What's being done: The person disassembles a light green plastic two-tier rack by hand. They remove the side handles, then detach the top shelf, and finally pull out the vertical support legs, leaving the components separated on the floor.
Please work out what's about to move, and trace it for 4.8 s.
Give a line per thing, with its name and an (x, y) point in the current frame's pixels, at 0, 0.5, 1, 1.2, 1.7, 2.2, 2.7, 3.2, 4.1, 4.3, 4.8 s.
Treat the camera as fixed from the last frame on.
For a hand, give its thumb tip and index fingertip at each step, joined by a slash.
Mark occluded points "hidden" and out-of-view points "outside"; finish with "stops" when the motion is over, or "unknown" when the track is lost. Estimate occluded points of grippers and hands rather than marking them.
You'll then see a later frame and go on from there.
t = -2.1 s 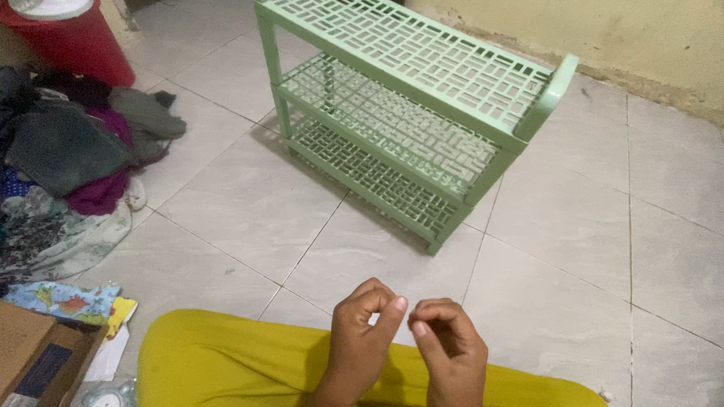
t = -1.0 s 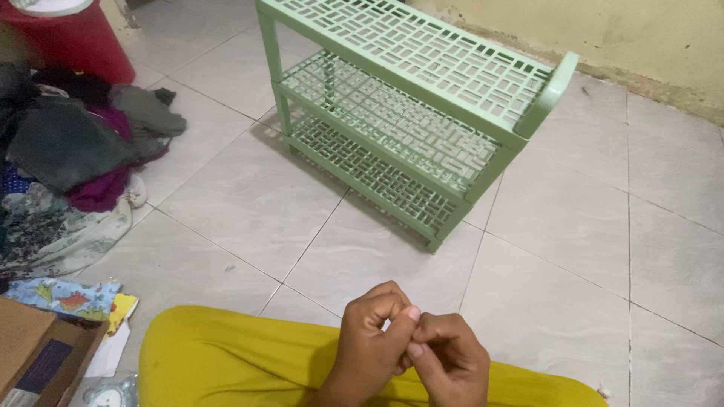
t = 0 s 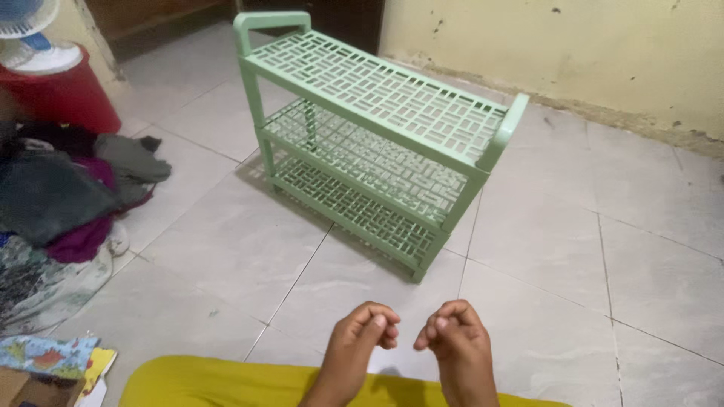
light green plastic rack: (364, 153) (364, 153) (364, 153) (365, 147) (365, 151) (357, 162) (361, 164) (360, 165) (381, 180) (386, 182) (377, 168)
light green plastic handle: (507, 127) (507, 127) (507, 127) (501, 122) (493, 141) (468, 165) (451, 180) (444, 183) (408, 221) (411, 231) (392, 209)
light green plastic handle: (271, 19) (271, 19) (271, 19) (276, 16) (283, 17) (282, 18) (293, 19) (290, 18) (360, 25) (370, 24) (361, 20)
left hand: (381, 318)/(394, 323) (375, 260)/(386, 262) (390, 242)/(399, 235) (398, 245)/(407, 239) (394, 244)/(399, 230) (407, 250)/(371, 214) (405, 257)/(341, 216) (399, 256)/(349, 213) (341, 274)/(305, 234) (338, 278)/(310, 232) (340, 243)/(331, 212)
right hand: (440, 319)/(439, 316) (470, 236)/(465, 230) (461, 204)/(464, 189) (461, 197)/(463, 186) (446, 219)/(449, 211) (419, 255)/(416, 245) (421, 270)/(408, 264) (464, 207)/(467, 193) (452, 273)/(462, 262) (449, 281)/(466, 261) (407, 224)/(411, 194)

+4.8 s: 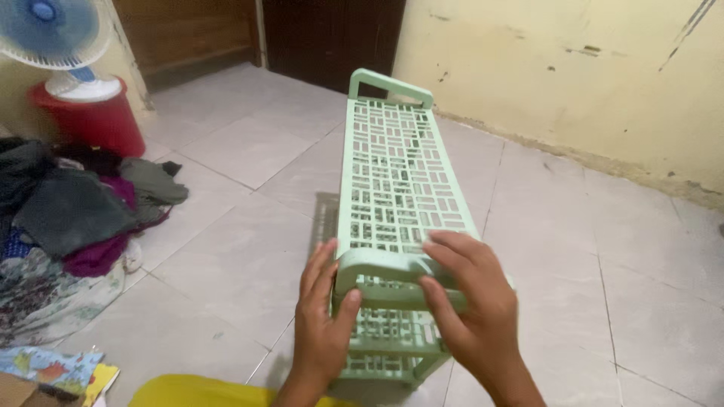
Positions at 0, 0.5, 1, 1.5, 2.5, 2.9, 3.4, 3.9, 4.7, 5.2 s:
light green plastic rack: (398, 220) (395, 221) (394, 213) (395, 215) (375, 224) (368, 220) (366, 213) (363, 211) (368, 214) (371, 208)
light green plastic handle: (416, 268) (418, 271) (403, 282) (404, 284) (369, 243) (363, 237) (356, 233) (341, 230) stops
light green plastic handle: (391, 84) (383, 94) (383, 101) (386, 101) (400, 96) (401, 94) (404, 89) (409, 90) (422, 96) (421, 97)
left hand: (356, 292)/(348, 258) (360, 299)/(352, 267) (363, 299)/(353, 278) (357, 297)/(346, 284) (325, 289)/(310, 285) (417, 298)/(418, 277) (419, 278)/(427, 277) (401, 278)/(414, 283) (420, 298)/(416, 278) (348, 290)/(356, 298)
right hand: (428, 281)/(433, 251) (385, 297)/(392, 260) (351, 311)/(354, 277) (352, 310)/(355, 274) (486, 272)/(475, 245) (433, 286)/(430, 259) (427, 274)/(425, 253) (412, 277)/(410, 255) (371, 265)/(368, 221) (340, 270)/(353, 224)

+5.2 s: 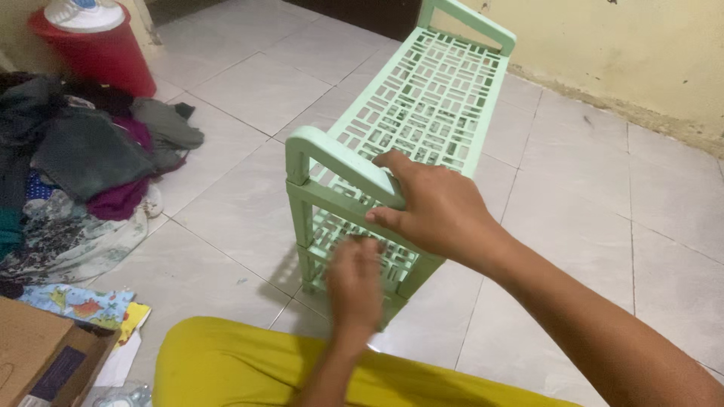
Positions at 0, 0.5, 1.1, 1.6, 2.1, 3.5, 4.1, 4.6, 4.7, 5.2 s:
light green plastic rack: (402, 153) (407, 143) (411, 152) (417, 157) (407, 158) (407, 156) (402, 151) (399, 164) (399, 164) (412, 159)
light green plastic handle: (364, 172) (358, 164) (370, 160) (391, 177) (376, 174) (350, 178) (339, 171) (351, 185) (351, 185) (363, 181)
light green plastic handle: (473, 18) (471, 16) (473, 20) (483, 27) (485, 31) (505, 24) (505, 26) (503, 33) (503, 33) (506, 22)
left hand: (370, 239)/(378, 248) (325, 184)/(309, 153) (332, 183)/(324, 158) (340, 193)/(300, 157) (448, 255)/(457, 224) (402, 277)/(417, 242) (407, 266)/(408, 244) (380, 248)/(358, 242) (382, 258)/(365, 242) (423, 246)/(427, 242)
right hand: (366, 217)/(381, 169) (334, 183)/(346, 163) (349, 178)/(367, 175) (403, 159)/(395, 136) (457, 264)/(460, 244) (441, 256)/(413, 265) (466, 240)/(407, 269) (478, 235)/(469, 219) (461, 243)/(455, 209) (413, 258)/(407, 210)

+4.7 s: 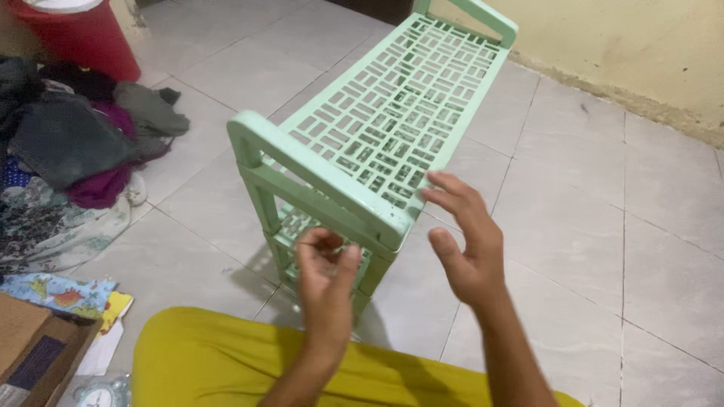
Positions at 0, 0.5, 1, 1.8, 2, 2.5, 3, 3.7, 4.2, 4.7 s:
light green plastic rack: (371, 149) (385, 144) (374, 135) (370, 138) (375, 138) (374, 156) (402, 151) (418, 167) (431, 176) (431, 176)
light green plastic handle: (320, 170) (334, 167) (325, 160) (318, 152) (321, 155) (339, 173) (395, 181) (427, 208) (437, 206) (366, 156)
light green plastic handle: (480, 10) outside outside outside outside (468, 8) (459, 2) (441, 2) stops
left hand: (355, 246)/(340, 230) (399, 234)/(405, 230) (374, 239)/(411, 231) (391, 221)/(410, 237) (392, 224)/(410, 234) (245, 144)/(253, 120) (312, 192)/(316, 162) (336, 212)/(338, 191) (331, 207)/(334, 189) (283, 201)/(289, 183)
right hand: (434, 232)/(429, 197) (381, 247)/(381, 197) (372, 257)/(408, 226) (381, 229)/(413, 211) (381, 233)/(409, 211) (401, 255)/(425, 207) (455, 252)/(469, 223) (505, 251)/(505, 226) (508, 226)/(567, 206) (452, 183)/(499, 104)

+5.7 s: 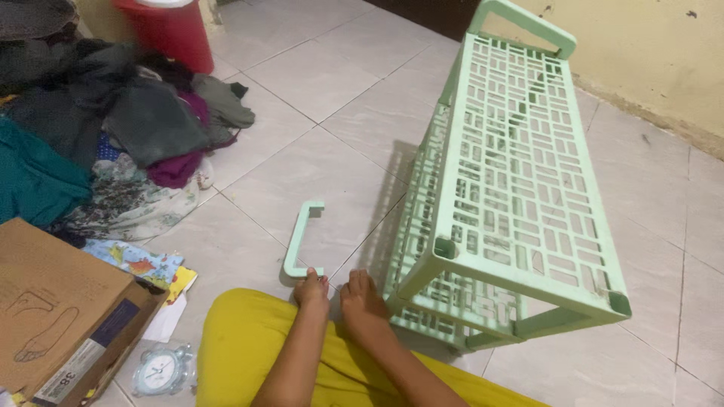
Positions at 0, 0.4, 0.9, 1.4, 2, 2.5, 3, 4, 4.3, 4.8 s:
light green plastic rack: (498, 192) (498, 192) (498, 192) (498, 192) (561, 201) (563, 201) (596, 200) (713, 208) outside outside
light green plastic handle: (528, 21) (528, 21) (528, 21) (528, 21) (517, 11) (448, 20) (444, 44) (438, 69) (438, 119) (543, 201)
left hand: (309, 266)/(315, 271) (308, 270)/(312, 275) (314, 276)/(296, 289) (403, 237)/(404, 233) (455, 212)/(451, 210) (475, 243)/(473, 239) (396, 195)/(393, 183) (395, 171)/(393, 153) (404, 226)/(397, 201) (501, 323)/(488, 298)
right hand: (349, 303)/(349, 289) (355, 303)/(357, 289) (376, 316)/(377, 297) (397, 306)/(397, 292) (475, 294)/(454, 278) (522, 308)/(507, 295) (594, 319)/(608, 318) (515, 243)/(552, 209) (557, 269)/(578, 245) (529, 294)/(584, 264)

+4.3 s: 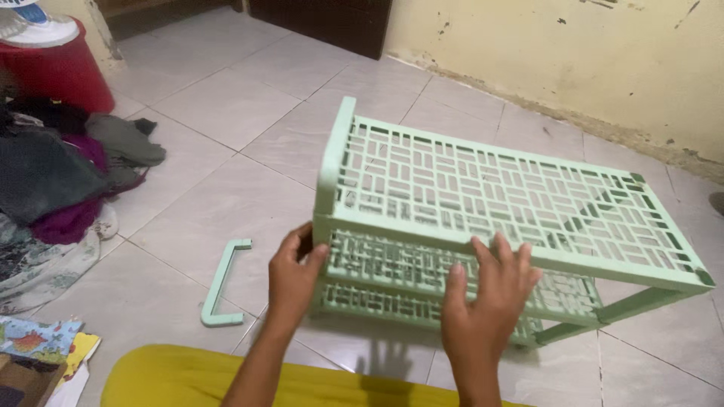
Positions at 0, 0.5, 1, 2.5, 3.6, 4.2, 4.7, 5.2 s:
light green plastic rack: (481, 226) (539, 244) (551, 249) (422, 187) (430, 172) (423, 163) (418, 181) (417, 175)
light green plastic handle: (337, 141) (433, 207) (452, 217) (474, 239) (486, 236) (464, 239) (456, 235) (415, 212)
left hand: (324, 248)/(315, 224) (423, 326)/(409, 305) (374, 168)/(380, 147) (383, 266)/(383, 232) (403, 275)/(385, 233) (396, 273)/(393, 231) (381, 273)/(371, 219) (385, 255)/(392, 248)
right hand: (456, 267)/(471, 241) (429, 295)/(469, 260) (438, 288)/(463, 273) (537, 266)/(570, 257) (398, 276)/(380, 240) (403, 265)/(382, 237) (527, 203)/(525, 164) (511, 257)/(506, 225)

